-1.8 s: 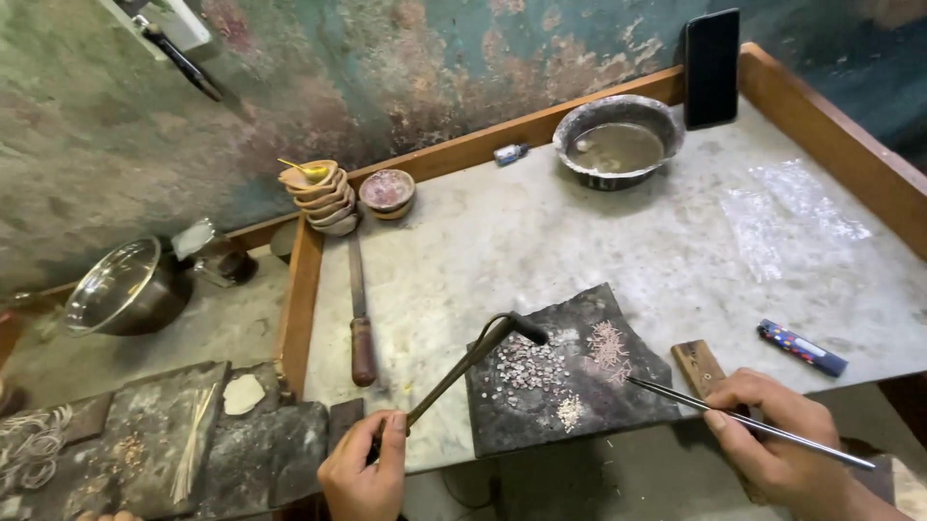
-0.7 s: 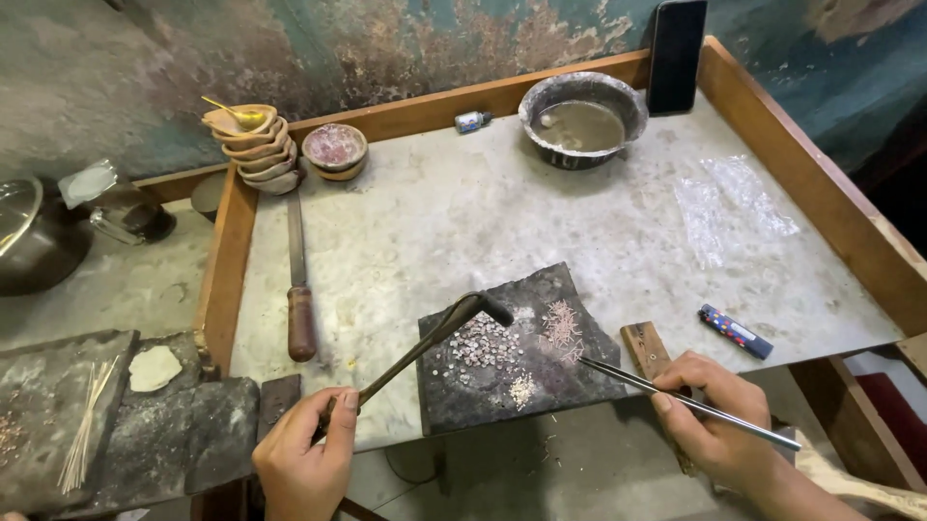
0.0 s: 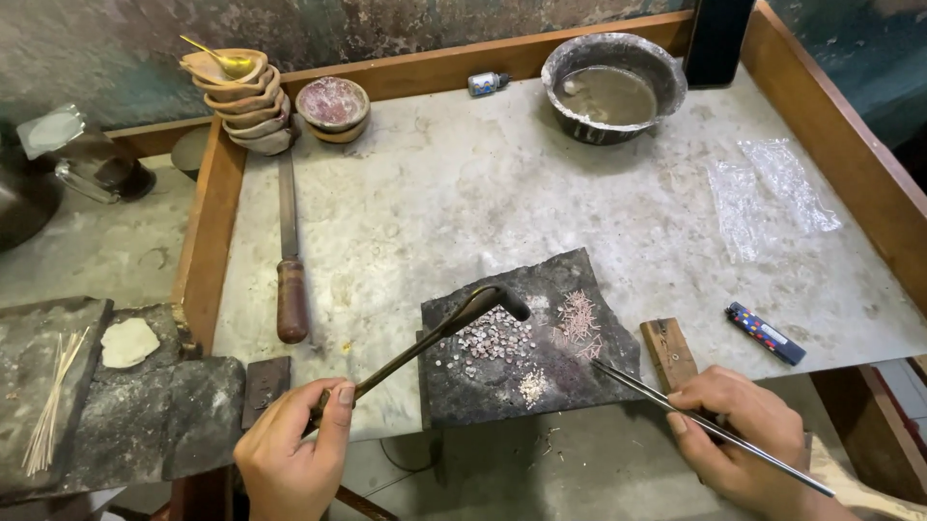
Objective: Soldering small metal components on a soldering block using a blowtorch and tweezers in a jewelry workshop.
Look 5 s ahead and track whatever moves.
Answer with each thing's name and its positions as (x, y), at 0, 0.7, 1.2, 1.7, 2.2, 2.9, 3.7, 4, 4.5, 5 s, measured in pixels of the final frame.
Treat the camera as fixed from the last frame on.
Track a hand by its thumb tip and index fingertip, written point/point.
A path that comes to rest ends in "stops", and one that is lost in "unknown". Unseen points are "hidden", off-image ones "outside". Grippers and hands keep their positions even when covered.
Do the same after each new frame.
brass blowtorch: (408, 353) (412, 368) (408, 376) (426, 365) (428, 380) (431, 384) (418, 371) (419, 373) (452, 391) (454, 390)
long steel tweezers: (713, 427) (713, 431) (704, 425) (702, 427) (705, 432) (701, 439) (672, 419) (670, 416) (697, 418) (697, 422)
left hand: (344, 388)/(341, 385) (345, 399)/(339, 398) (337, 410)/(333, 407) (357, 394)/(350, 393) (363, 401)/(355, 400) (365, 406)/(356, 406) (351, 397)/(342, 398) (352, 398)/(343, 399) (384, 408)/(373, 410) (390, 408)/(378, 409)
right hand: (673, 413)/(673, 406) (674, 416)/(677, 408) (666, 410)/(671, 402) (666, 417)/(672, 409) (664, 419)/(666, 410) (663, 433)/(669, 416) (627, 417)/(630, 398) (628, 413)/(628, 398) (664, 413)/(672, 402) (654, 414)/(662, 404)

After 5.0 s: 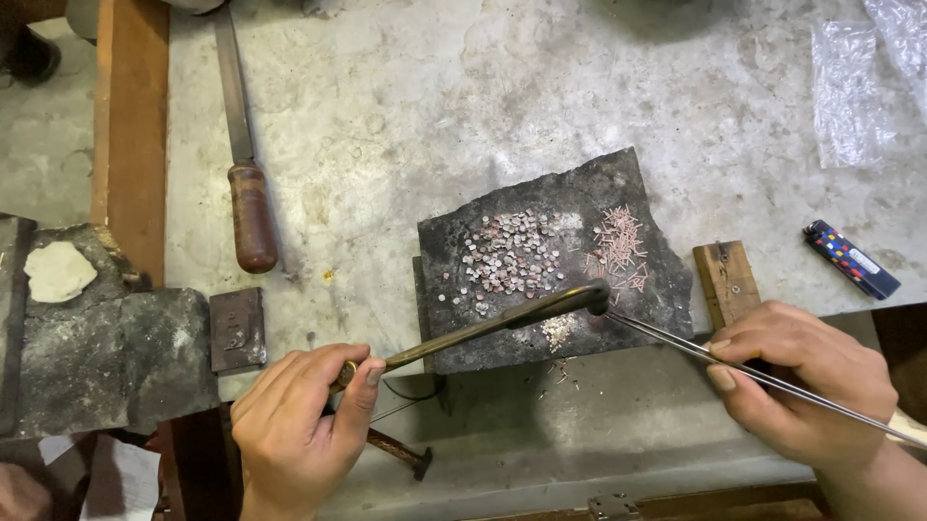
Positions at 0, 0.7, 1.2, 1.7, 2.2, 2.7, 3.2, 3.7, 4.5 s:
brass blowtorch: (461, 336) (462, 335) (462, 335) (418, 306) (390, 290) (396, 298) (421, 315) (424, 316) (437, 323)
long steel tweezers: (765, 378) (771, 366) (774, 365) (772, 345) (720, 332) (752, 319) (764, 328) (739, 382) (758, 377)
tiny metal disc: hidden hidden hidden hidden hidden (580, 279) (587, 289) (587, 293) (590, 298)
left hand: (380, 363)/(366, 359) (380, 364)/(367, 355) (382, 365)/(369, 355) (333, 349)/(323, 342) (308, 343)/(299, 333) (312, 346)/(304, 339) (343, 351)/(331, 343) (346, 351)/(335, 344) (351, 356)/(340, 348)
right hand: (707, 363)/(720, 352) (733, 358)/(749, 345) (736, 356)/(750, 343) (734, 344)/(739, 326) (670, 331)/(677, 314) (704, 312)/(703, 300) (719, 325)/(717, 304) (687, 370)/(689, 352) (697, 362)/(705, 343)

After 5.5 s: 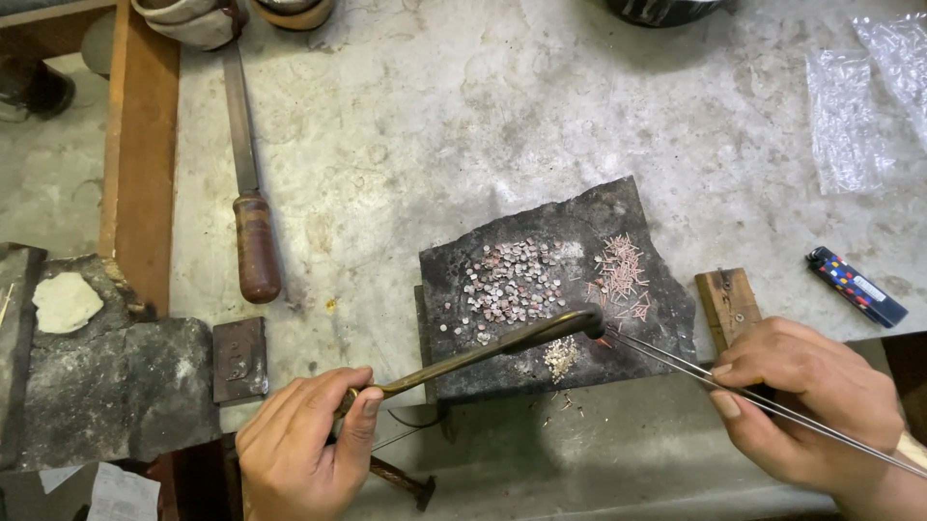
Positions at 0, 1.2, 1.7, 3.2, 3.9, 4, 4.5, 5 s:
brass blowtorch: (458, 360) (419, 334) (421, 335) stops
left hand: (378, 393)/(367, 379) (332, 379)/(324, 368) (335, 379)/(328, 368) (335, 382)/(327, 371) (339, 381)/(331, 370) (338, 381)/(330, 370) stops
right hand: (710, 391)/(721, 373) (697, 393)/(702, 378) (705, 387)/(707, 375) (706, 385)/(706, 376) (696, 398)/(697, 380) stops

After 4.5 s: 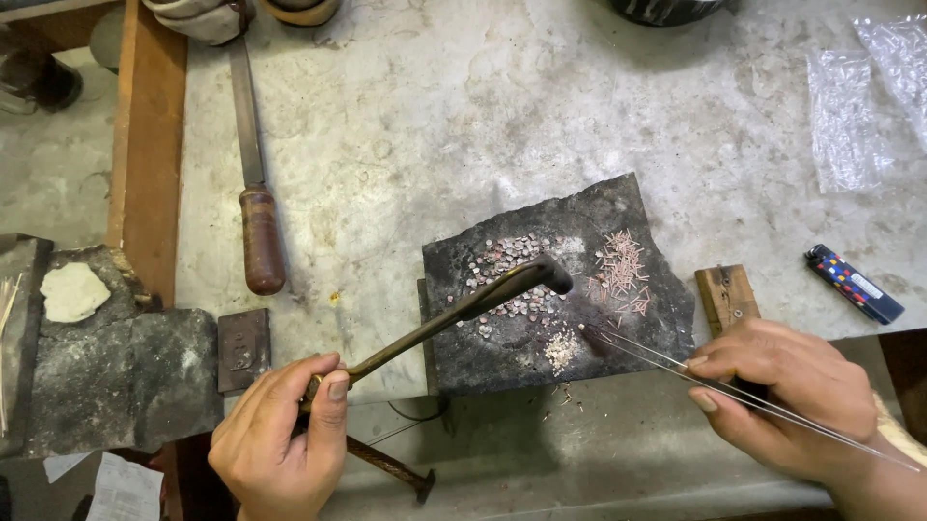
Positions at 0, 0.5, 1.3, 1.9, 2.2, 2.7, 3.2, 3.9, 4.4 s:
brass blowtorch: (426, 329) (424, 332) (425, 332) (424, 331) (456, 352) stops
long steel tweezers: (759, 401) (760, 405) (758, 396) (765, 421) (763, 430) (740, 433) stops
tiny metal disc: (581, 327) (581, 327) (581, 327) (581, 327) (617, 333) (599, 333) stops
left hand: (340, 371)/(333, 361) (338, 376)/(332, 365) (339, 376)/(332, 365) (339, 375)/(332, 364) (375, 382)/(364, 371) (365, 380)/(356, 367) stops
right hand: (690, 389)/(695, 369) (692, 390)/(695, 372) (694, 384)/(697, 364) (711, 402)/(712, 380) (727, 414)/(736, 394) (701, 417)/(706, 399) (695, 417)/(698, 400) stops

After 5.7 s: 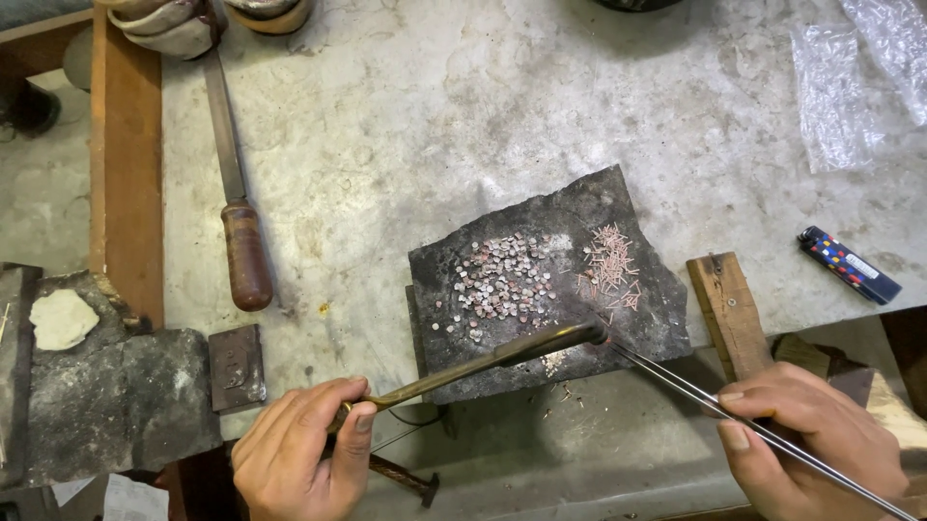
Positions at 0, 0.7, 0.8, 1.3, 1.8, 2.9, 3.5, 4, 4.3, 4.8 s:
brass blowtorch: (458, 370) (456, 369) (456, 369) (456, 369) (456, 370) (424, 361) (450, 373) stops
left hand: (370, 403)/(361, 384) (371, 400)/(363, 384) (371, 400)/(365, 385) (372, 401)/(364, 384) (372, 400)/(366, 385) (330, 402)/(330, 386) (359, 401)/(356, 385) (365, 401)/(361, 384) stops
right hand: (724, 414)/(729, 398) (723, 410)/(729, 399) (724, 409)/(729, 399) (724, 408)/(729, 396) (719, 405)/(729, 391) (698, 406)/(708, 390) (708, 409)/(711, 397) stops

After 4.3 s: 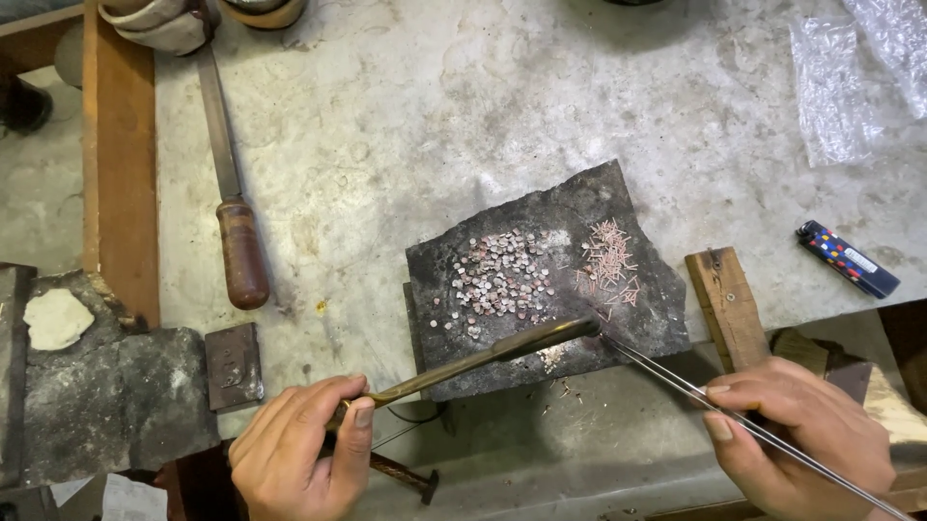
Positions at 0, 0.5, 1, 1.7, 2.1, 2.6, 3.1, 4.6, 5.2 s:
brass blowtorch: (453, 368) (453, 369) (440, 363) (426, 360) (420, 356) (416, 354) (406, 342) (405, 339) (414, 340)
long steel tweezers: (750, 426) (749, 426) (747, 424) (749, 428) (746, 429) (825, 365) (820, 339) (796, 398) (800, 389)
left hand: (366, 397)/(362, 384) (366, 397)/(362, 384) (348, 397)/(345, 382) (332, 396)/(330, 383) (329, 399)/(328, 386) (328, 401)/(324, 385) (320, 395)/(320, 381) (311, 406)/(314, 383) (327, 400)/(330, 376)
right hand: (709, 403)/(714, 393) (709, 405)/(717, 395) (707, 403)/(713, 393) (706, 402)/(711, 392) (709, 406)/(712, 397) (801, 362)/(785, 345) (824, 339)/(797, 325) (754, 391)/(755, 373) (757, 386)/(755, 371)

